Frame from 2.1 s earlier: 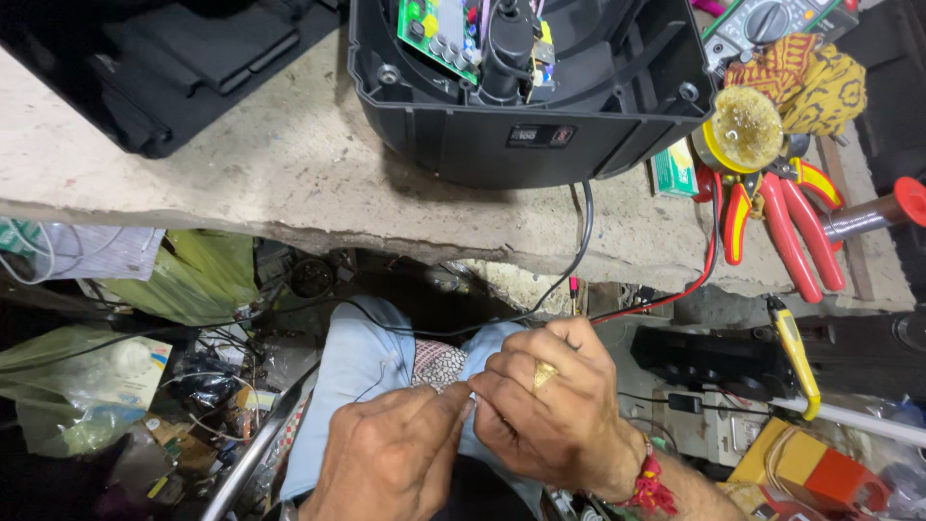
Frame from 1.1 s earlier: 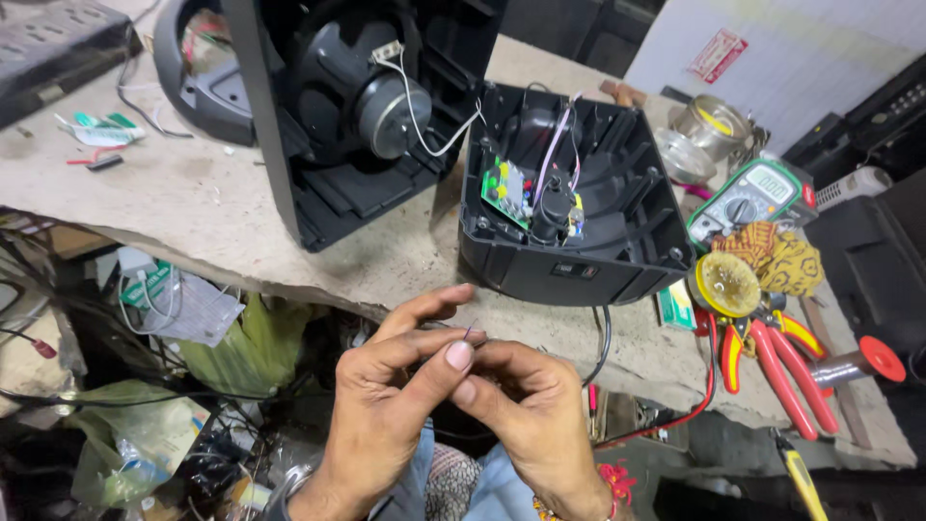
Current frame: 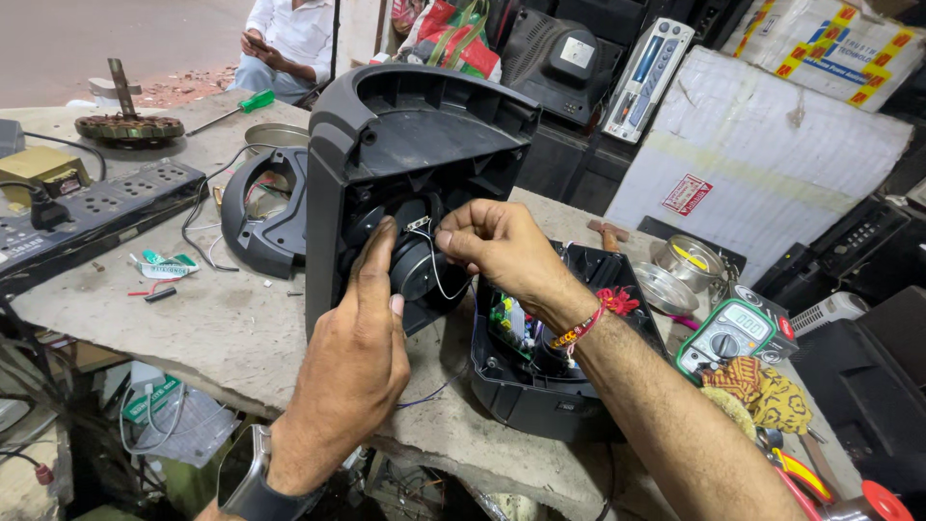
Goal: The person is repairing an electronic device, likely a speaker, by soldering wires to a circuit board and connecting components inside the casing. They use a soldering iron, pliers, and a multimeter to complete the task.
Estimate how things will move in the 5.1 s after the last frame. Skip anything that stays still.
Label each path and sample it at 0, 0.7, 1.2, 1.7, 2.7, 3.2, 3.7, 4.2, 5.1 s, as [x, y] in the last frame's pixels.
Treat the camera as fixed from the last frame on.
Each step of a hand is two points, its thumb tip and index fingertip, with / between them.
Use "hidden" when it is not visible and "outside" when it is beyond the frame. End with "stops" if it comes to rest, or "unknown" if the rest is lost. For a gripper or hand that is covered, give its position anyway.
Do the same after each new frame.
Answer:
small LED strip with thin blue wires: [420, 399] [443, 377] [446, 376] [398, 389] [304, 416] [312, 405] [322, 393] [292, 426] [301, 419]
left hand: [396, 303]/[382, 216] [409, 294]/[401, 216] [408, 298]/[400, 218] [413, 303]/[401, 214] [408, 290]/[377, 212] [404, 281]/[373, 209] [392, 269]/[342, 202] [394, 302]/[349, 211] [392, 315]/[331, 219]
right hand: [442, 240]/[442, 241] [443, 231]/[445, 230] [444, 232]/[444, 233] [441, 220]/[437, 212] [431, 215]/[423, 197] [433, 208]/[416, 192] [419, 192]/[415, 196] [408, 218]/[411, 217] [407, 224]/[412, 218]

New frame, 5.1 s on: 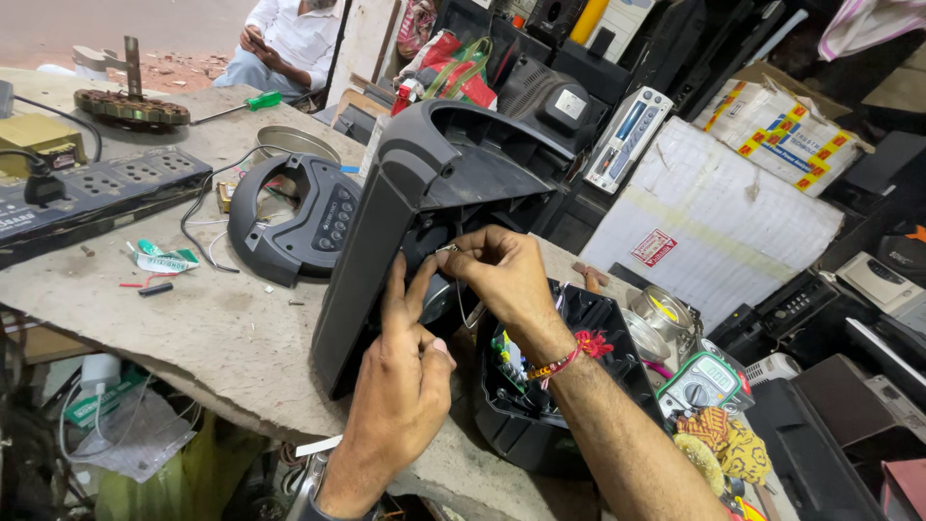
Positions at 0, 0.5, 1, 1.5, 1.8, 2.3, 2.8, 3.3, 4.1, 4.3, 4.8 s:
small LED strip with thin blue wires: [318, 446] [332, 440] [347, 451] [368, 466] [368, 470] [373, 469] [375, 468] [375, 475] [378, 477] [409, 434] [439, 434]
left hand: [436, 349]/[390, 248] [263, 447]/[239, 409] [333, 477]/[337, 450] [346, 493]/[355, 466] [348, 492]/[356, 470] [355, 494]/[364, 471] [358, 494]/[367, 469] [357, 495]/[365, 473] [372, 479]/[379, 466] [401, 448]/[401, 438] [404, 446]/[422, 429]
right hand: [446, 258]/[448, 252] [457, 251]/[464, 251] [449, 253]/[461, 253] [449, 253]/[465, 255] [448, 255]/[464, 257] [447, 256]/[460, 259] [447, 254]/[460, 259] [448, 259]/[457, 263] [449, 262]/[467, 274] [450, 260]/[466, 265] [447, 261]/[464, 263]

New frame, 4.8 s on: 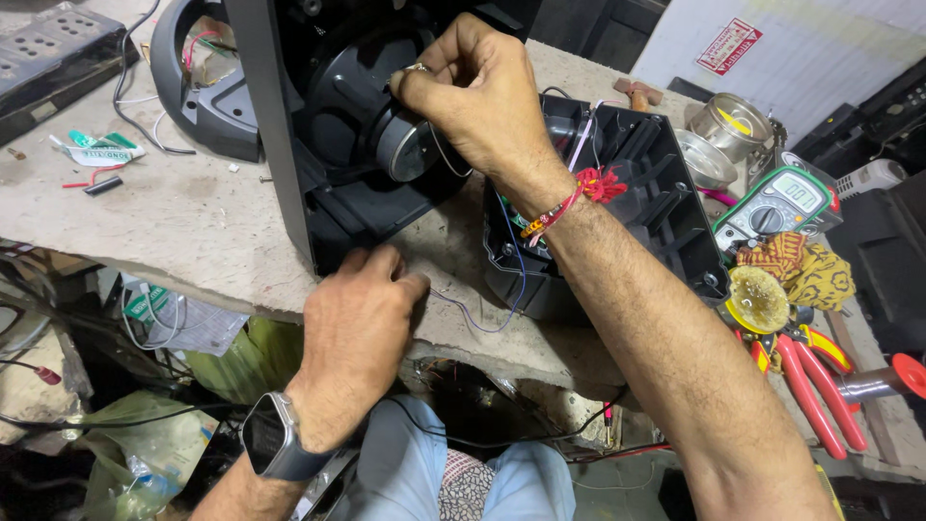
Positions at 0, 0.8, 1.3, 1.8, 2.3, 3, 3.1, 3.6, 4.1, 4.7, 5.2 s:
small LED strip with thin blue wires: [431, 294] [394, 288] [394, 288] [398, 293] [400, 294] [489, 320] [444, 303] hidden hidden hidden hidden
left hand: [400, 309]/[416, 290] [412, 365]/[409, 325] [360, 358]/[352, 339] [360, 375]/[353, 356] [367, 382]/[361, 364] [779, 146]/[768, 129] [816, 24]/[783, 20] [659, 33]/[641, 31] [643, 86]/[606, 87] [650, 60]/[639, 66] [635, 55]/[623, 46]
right hand: [401, 79]/[427, 79] [401, 76]/[425, 75] [401, 76]/[426, 77] [402, 80]/[429, 81] [404, 79]/[427, 81] [441, 108]/[462, 98] [450, 123]/[467, 105] [492, 176]/[485, 137] [497, 175]/[470, 124] [464, 178]/[457, 122] [456, 146]/[466, 82]

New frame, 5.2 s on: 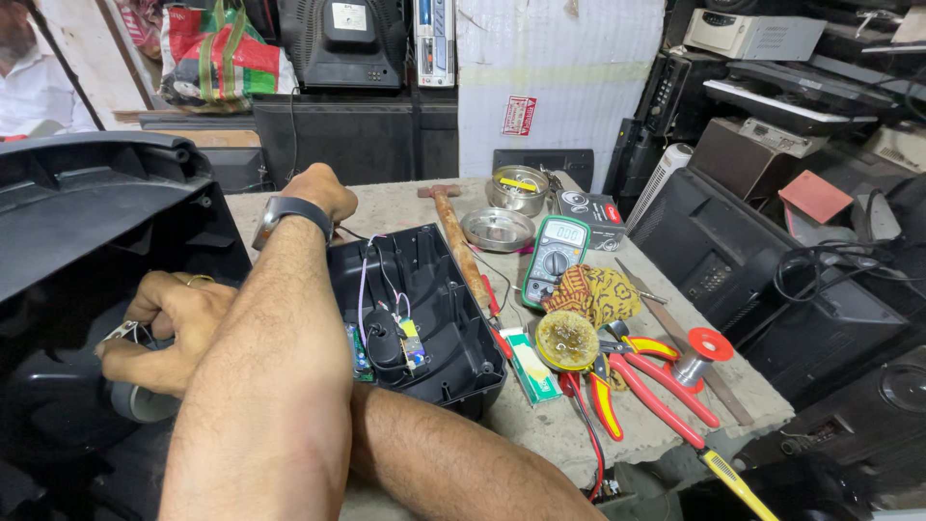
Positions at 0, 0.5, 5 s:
black casing half with circuit boards: [405, 321] [405, 321] [326, 416]
left hand: [345, 202]/[340, 195] [317, 135]/[291, 93] [342, 491]/[319, 478]
right hand: [113, 395]/[109, 331] [81, 355]/[103, 288] [413, 239]/[431, 209]

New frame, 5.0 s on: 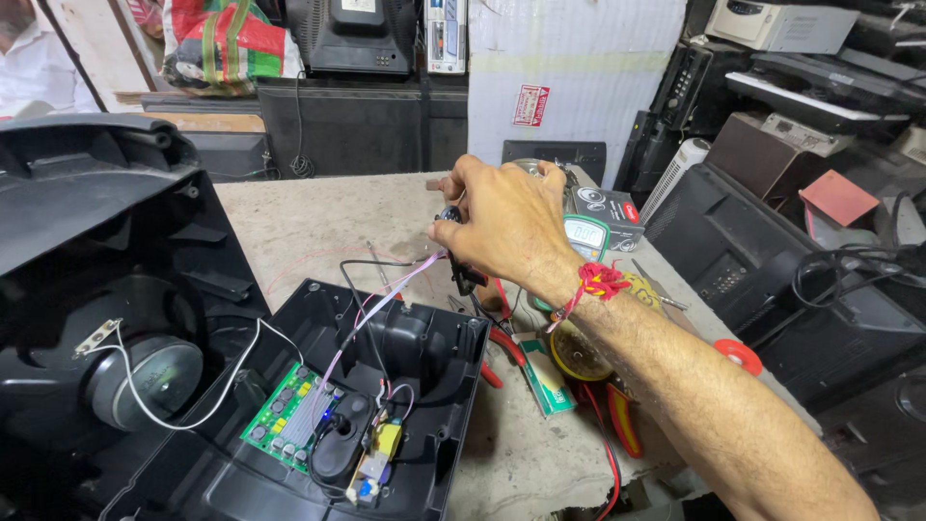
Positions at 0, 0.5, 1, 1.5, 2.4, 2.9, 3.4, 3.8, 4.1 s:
black casing half with circuit boards: [333, 420] [383, 393] [393, 362] [386, 364] stops
MP3 player module with red display: [457, 249] [445, 247] [423, 250] [415, 329] [282, 389] outside outside outside outside
left hand: [350, 503]/[325, 489] [383, 494]/[349, 479] [399, 482]/[360, 433] [406, 422]/[343, 374] outside/[242, 455] outside outside outside outside
right hand: [434, 233]/[454, 200] [412, 217]/[435, 181] [381, 223]/[415, 201] [385, 283]/[417, 273] [350, 404]/[347, 343] [420, 481]/[418, 450] outside outside outside/[548, 498]

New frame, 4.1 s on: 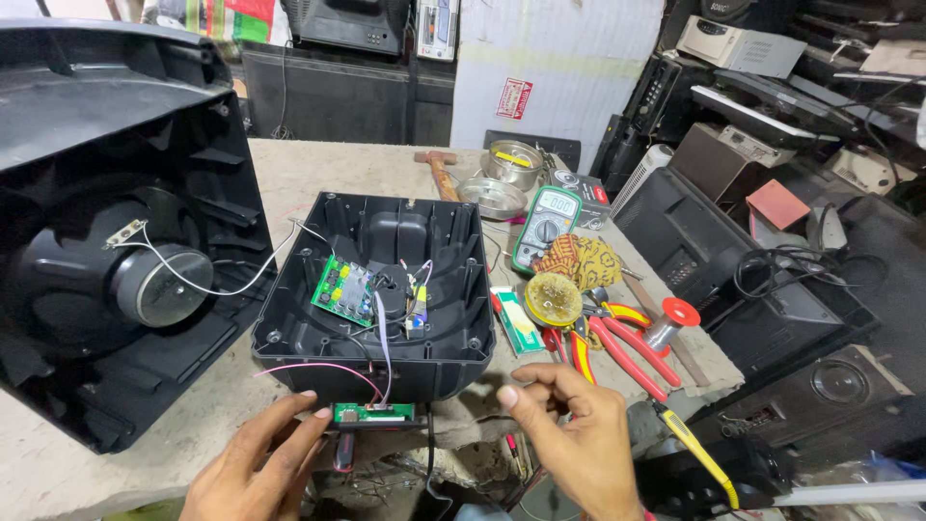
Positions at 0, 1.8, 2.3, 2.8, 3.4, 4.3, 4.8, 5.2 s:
small LED strip with thin blue wires: hidden hidden [475, 147] [522, 54] [171, 349] outside outside outside
MP3 player module with red display: [375, 415] hidden hidden [398, 400] stops
right hand: [511, 394]/[516, 378] [457, 206]/[459, 203] [482, 146]/[487, 147] outside/[526, 7] [192, 353]/[127, 293] outside/[328, 479] outside outside/[341, 481]

